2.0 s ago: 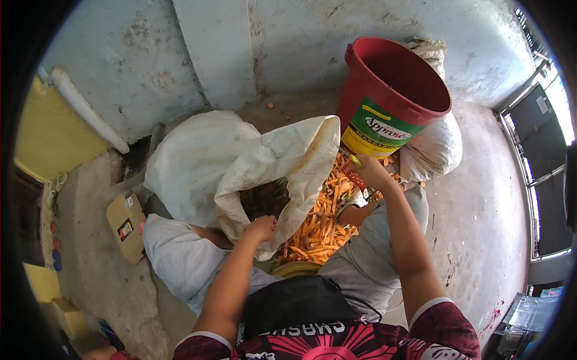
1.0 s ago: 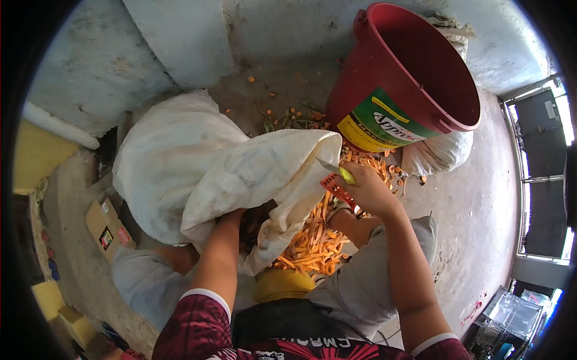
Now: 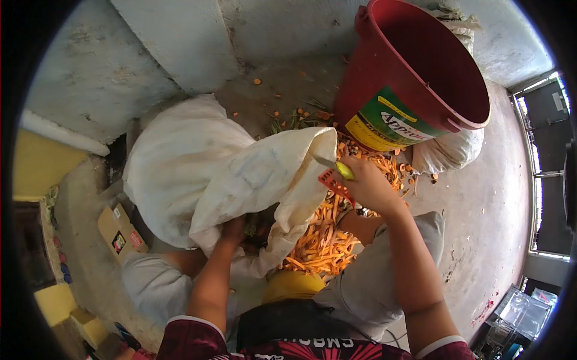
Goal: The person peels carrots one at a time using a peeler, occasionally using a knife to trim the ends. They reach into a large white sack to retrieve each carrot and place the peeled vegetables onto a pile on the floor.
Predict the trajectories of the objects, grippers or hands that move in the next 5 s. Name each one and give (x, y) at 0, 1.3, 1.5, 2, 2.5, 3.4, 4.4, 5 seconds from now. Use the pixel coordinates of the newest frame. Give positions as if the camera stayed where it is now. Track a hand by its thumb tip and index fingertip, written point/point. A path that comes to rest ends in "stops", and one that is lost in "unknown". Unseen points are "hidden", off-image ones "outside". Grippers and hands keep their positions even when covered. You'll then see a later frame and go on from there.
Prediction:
large carrot: hidden (292, 262) (297, 263) (297, 264) (294, 261) (282, 277) (283, 294) (295, 279)
yellow-handled knife: (339, 167) (318, 256) (322, 258) (321, 264) (321, 250) (321, 229) (377, 243) (350, 274)
orange plastic peeler: (337, 186) (319, 276) (320, 279) (318, 283) (318, 271) (318, 250) (339, 250) (305, 282)
large open white sack: (225, 178) (207, 194) stops
left hand: (251, 218)/(248, 208) (297, 272)/(289, 256) (298, 273)/(290, 256) (295, 274)/(289, 256) (294, 270)/(289, 251) (302, 290)/(299, 272) (259, 295)/(287, 264) (288, 259)/(308, 263)
right hand: (340, 178)/(341, 172) (317, 265)/(325, 258) (319, 267)/(327, 260) (316, 273)/(323, 267) (315, 260)/(323, 258) (315, 245)/(322, 240) (359, 241)/(350, 238) (326, 274)/(323, 265)

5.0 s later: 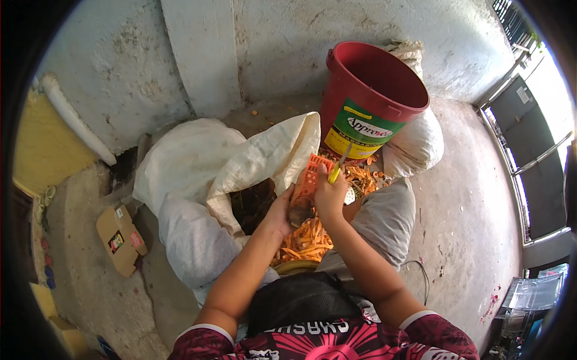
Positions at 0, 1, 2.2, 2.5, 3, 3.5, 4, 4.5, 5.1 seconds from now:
large carrot: (299, 205) (302, 199) (302, 198) (302, 198) (300, 197) (300, 196) (308, 208) (298, 200) (314, 209)
yellow-handled knife: (337, 167) (382, 144) (343, 166) (357, 166) (361, 173) (345, 177) (357, 149) (339, 173) (372, 140)
orange plastic peeler: (309, 182) (361, 150) (318, 184) (329, 180) (337, 177) (317, 184) (336, 160) (313, 183) (355, 148)
left hand: (293, 186)/(308, 187) (300, 183)/(312, 192) (297, 187)/(310, 191) (295, 185)/(310, 192) (291, 185)/(308, 190) (294, 186)/(311, 189) (305, 194)/(318, 202) (297, 185)/(311, 190) (311, 196)/(323, 207)
right hand: (322, 164)/(319, 168) (373, 141)/(372, 142) (326, 171)/(323, 174) (341, 168)/(338, 170) (350, 170)/(350, 174) (329, 173)/(329, 171) (346, 152)/(352, 150) (325, 169)/(328, 167) (367, 140)/(374, 139)

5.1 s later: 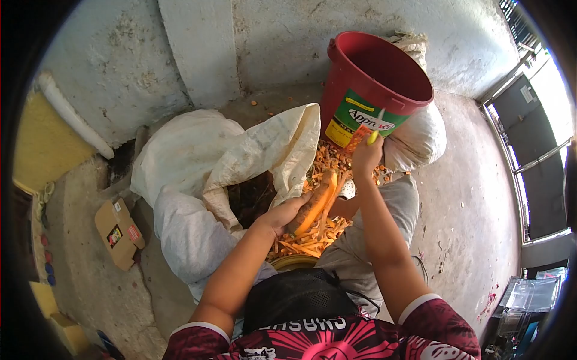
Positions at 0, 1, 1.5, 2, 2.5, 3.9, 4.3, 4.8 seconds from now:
large carrot: (313, 205) (310, 205) (298, 194) (297, 206) (312, 208) (302, 198) (294, 209) (309, 205)
yellow-handled knife: (374, 133) (353, 134) (349, 152) (327, 166) (375, 122) (368, 156) (326, 177) (364, 138)
orange plastic peeler: (356, 141) (335, 145) (324, 162) (308, 181) (358, 132) (342, 157) (303, 187) (347, 145)
left hand: (310, 192)/(322, 204) (309, 193)/(320, 204) (296, 181)/(309, 186) (300, 184)/(312, 191) (307, 196)/(317, 208) (294, 184)/(310, 193) (293, 180)/(309, 184) (304, 192)/(316, 205)
right hand: (369, 133)/(377, 132) (346, 135)/(354, 131) (333, 149)/(336, 149) (318, 166)/(326, 161) (368, 127)/(376, 124) (355, 148)/(355, 147) (314, 173)/(320, 166) (359, 138)/(367, 136)

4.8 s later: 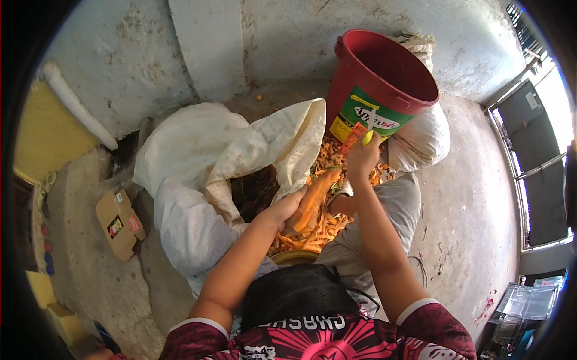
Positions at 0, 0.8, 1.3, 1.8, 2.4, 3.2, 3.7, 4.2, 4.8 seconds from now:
large carrot: (313, 199) (297, 201) (300, 189) (299, 201) (302, 203) (299, 195) (302, 195) (299, 188) (314, 197)
yellow-handled knife: (369, 134) (332, 167) (357, 154) (331, 165) (328, 166) (337, 156) (338, 152) (348, 154) (378, 139)
orange plastic peeler: (352, 140) (308, 177) (332, 160) (308, 179) (310, 177) (312, 166) (321, 160) (325, 158) (362, 142)
left hand: (308, 186)/(320, 199) (297, 176)/(310, 181) (294, 176)/(310, 182) (296, 176)/(311, 178) (302, 177)/(315, 185) (296, 173)/(309, 179) (302, 177)/(313, 187) (293, 173)/(307, 181) (308, 181)/(320, 194)
right hand: (364, 134)/(372, 133) (320, 164)/(323, 159) (340, 154)/(341, 155) (319, 164)/(323, 168) (320, 165)/(330, 159) (321, 155)/(325, 153) (329, 154)/(341, 145) (334, 149)/(336, 148) (371, 138)/(378, 138)

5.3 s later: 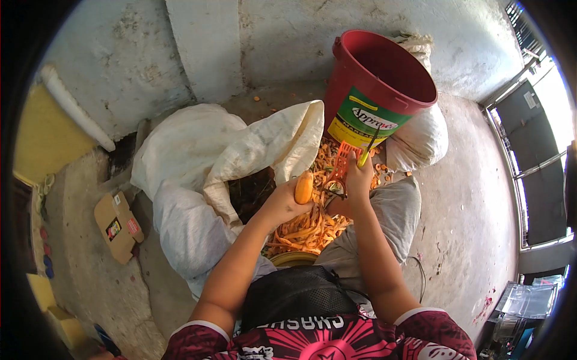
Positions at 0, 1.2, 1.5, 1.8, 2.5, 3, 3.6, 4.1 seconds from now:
large carrot: (304, 190) (307, 199) (309, 200) (309, 202) (295, 191) (288, 195) (301, 197) (285, 194)
yellow-handled knife: (366, 153) (391, 146) (362, 156) (383, 148) (312, 188) (301, 196) (335, 172) (309, 194)
orange plastic peeler: (341, 166) (370, 147) (335, 161) (361, 152) (311, 211) (306, 222) (324, 204) (310, 216)
left hand: (313, 205)/(308, 185) (310, 213)/(303, 202) (319, 213)/(312, 201) (316, 214)/(311, 205) (301, 203)/(295, 193) (303, 191)/(298, 174) (291, 210)/(293, 194) (288, 208)/(282, 197)
right hand: (352, 153)/(353, 152) (380, 141)/(386, 140) (346, 153)/(347, 150) (371, 144)/(369, 141) (313, 198)/(314, 194) (294, 209)/(285, 207) (319, 185)/(311, 180) (310, 205)/(306, 191)

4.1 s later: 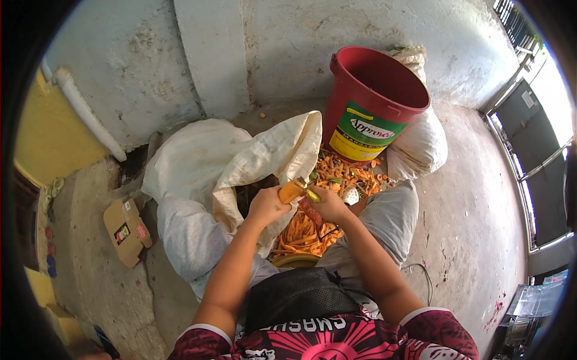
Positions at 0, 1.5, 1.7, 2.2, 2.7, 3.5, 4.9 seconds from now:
large carrot: (288, 193) (297, 194) (276, 178) (287, 184) (287, 183) (286, 183) (388, 78)
yellow-handled knife: (309, 193) (322, 185) (346, 178) (382, 179) (541, 216) (417, 172) (411, 77)
orange plastic peeler: (311, 213) (318, 211) (352, 180) (399, 194) (534, 268) (437, 181) (396, 106)
left hand: (290, 205)/(285, 196) (299, 203)/(295, 189) (283, 187)/(278, 178) (290, 192)/(284, 182) (291, 192)/(285, 181) (289, 193)/(284, 183) (272, 207)/(264, 201)
right hand: (311, 202)/(307, 191) (311, 191)/(308, 195) (347, 164)/(341, 162) (388, 176)/(394, 176) (517, 293)/(514, 299) (447, 157)/(446, 159) (397, 85)/(392, 85)

